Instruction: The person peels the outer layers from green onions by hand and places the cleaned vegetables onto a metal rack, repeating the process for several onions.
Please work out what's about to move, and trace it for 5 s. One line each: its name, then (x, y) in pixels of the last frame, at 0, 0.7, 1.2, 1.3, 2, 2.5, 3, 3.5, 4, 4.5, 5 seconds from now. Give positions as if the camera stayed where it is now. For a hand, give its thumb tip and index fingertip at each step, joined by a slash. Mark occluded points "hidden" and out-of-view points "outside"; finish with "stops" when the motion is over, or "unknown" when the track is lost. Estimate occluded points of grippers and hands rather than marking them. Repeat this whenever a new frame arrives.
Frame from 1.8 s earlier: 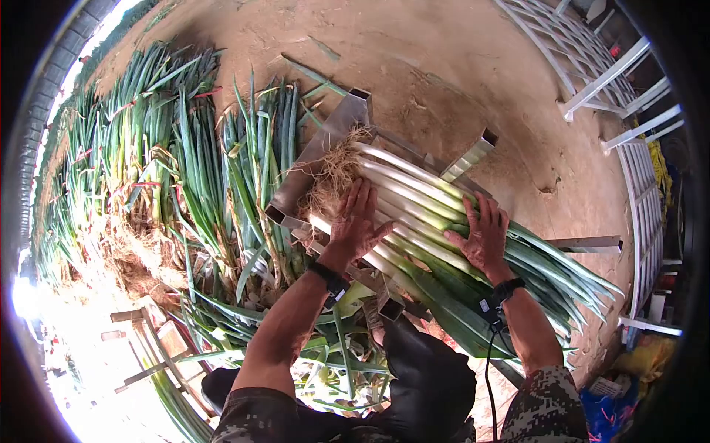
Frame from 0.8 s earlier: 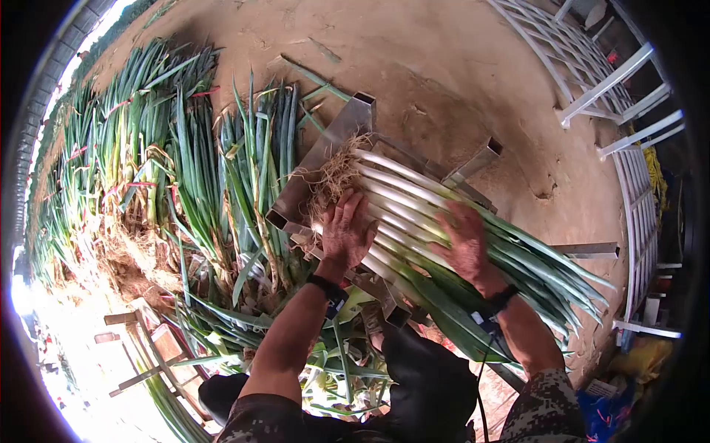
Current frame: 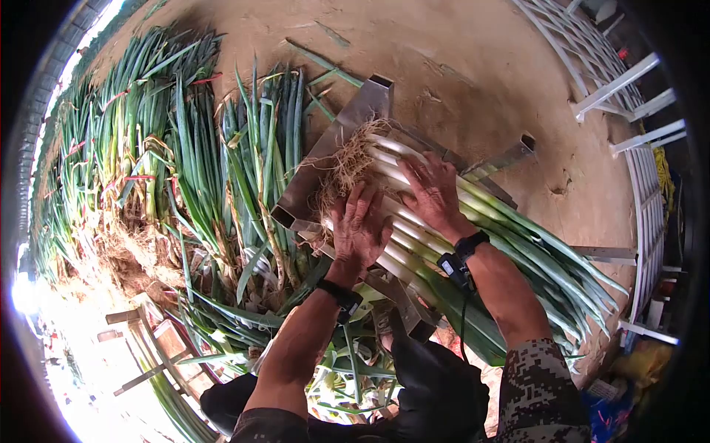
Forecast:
left hand: (388, 221)/(379, 192) (390, 221)/(380, 192) (394, 207)/(381, 175) (395, 198)/(382, 164) (357, 236)/(349, 209) (340, 378)/(337, 366) (282, 373)/(279, 362) (245, 320)/(232, 307) (269, 338)/(268, 336) (255, 318)/(254, 317) (172, 349)/(173, 337)
right hand: (408, 195)/(401, 162) (410, 195)/(394, 160) (406, 196)/(394, 163) (403, 196)/(392, 164) (420, 194)/(428, 164) unknown

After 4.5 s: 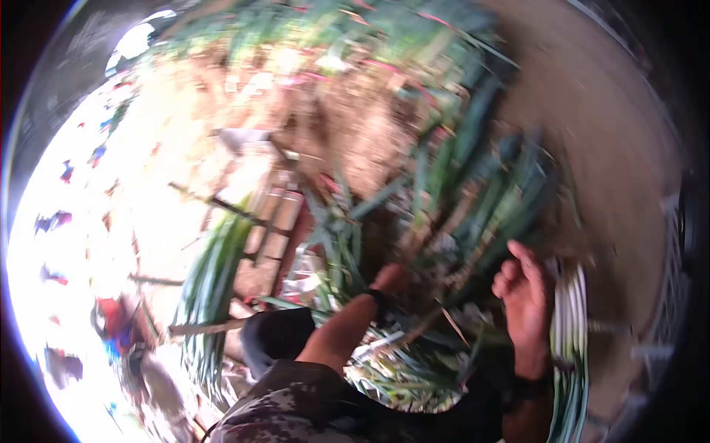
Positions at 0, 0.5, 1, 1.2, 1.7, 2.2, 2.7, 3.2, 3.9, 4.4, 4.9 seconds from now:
green onion with long leaves: (485, 238) (485, 238) (485, 238) (485, 238) (485, 238) (485, 238) (485, 238) (485, 238) (485, 238) (500, 244) (537, 294)
left hand: (409, 281)/(404, 279) (375, 246)/(382, 238) (335, 282)/(342, 280) (330, 273)/(337, 273) (334, 279)/(335, 276) (334, 282)/(332, 282) (345, 276)/(341, 280) (351, 275)/(351, 272) (454, 292)/(454, 283) (478, 294)/(474, 287) (453, 397)/(466, 383)
right hand: (532, 259)/(514, 246) (501, 264)/(485, 250) (504, 321)/(489, 303) (516, 311)/(499, 290) (492, 312)/(476, 298) (502, 311)/(484, 298) (528, 311)/(510, 296) (589, 306)/(577, 288) (605, 331)/(592, 314) (594, 312)/(581, 297) (557, 298)/(538, 281)

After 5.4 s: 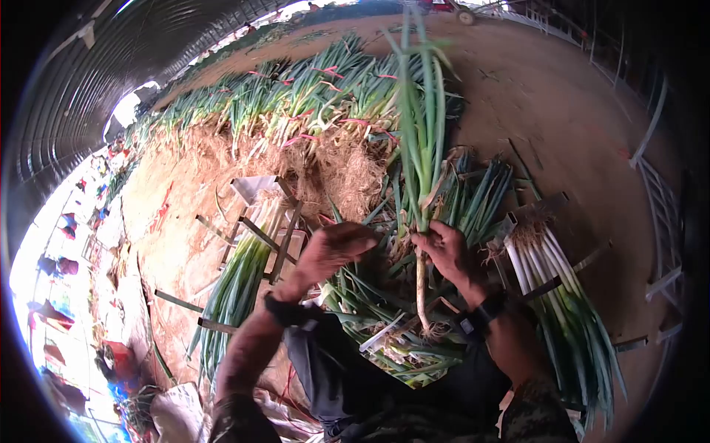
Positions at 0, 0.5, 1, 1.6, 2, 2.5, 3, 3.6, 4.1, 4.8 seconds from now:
green onion with long leaves: (423, 216) (413, 233) (471, 204) (417, 234) (398, 231) (357, 213) (358, 221) (383, 222) (353, 211) (337, 210)
long outer onion leaf: hidden hidden hidden hidden (384, 164) (410, 154) hidden hidden hidden hidden
left hand: (369, 245)/(372, 234) (395, 227)/(402, 223) (375, 248)/(381, 251) (387, 223)/(395, 220) (398, 230)/(403, 229) (354, 209)/(362, 210) (353, 218)/(364, 217) (384, 224)/(386, 221) (358, 213)/(358, 214) (341, 205)/(338, 208)
right hand: (416, 239)/(416, 234) (408, 227)/(406, 222) (466, 194)/(457, 188) (414, 238)/(406, 237) (408, 240)/(403, 247) (426, 226)/(423, 233) (393, 246)/(391, 238) (396, 249)/(400, 242) (394, 273)/(395, 268) (381, 270)/(380, 259)

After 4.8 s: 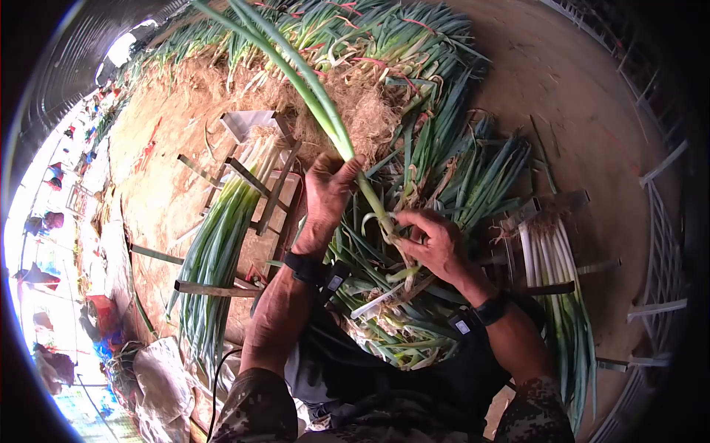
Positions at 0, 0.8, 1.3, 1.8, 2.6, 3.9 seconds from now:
green onion with long leaves: (351, 162) (327, 159) (362, 161) (333, 150) (292, 151) (251, 184)
left hand: (360, 158)/(355, 160) (335, 146)/(336, 146) (366, 156)/(370, 156) (331, 141)/(337, 135) (280, 140)/(293, 135) (216, 165)/(229, 152)
right hand: (400, 247)/(401, 233) (414, 301)/(414, 294) (403, 239)/(399, 233) (404, 255)/(404, 233) (428, 307)/(425, 303) (456, 279)/(457, 275)

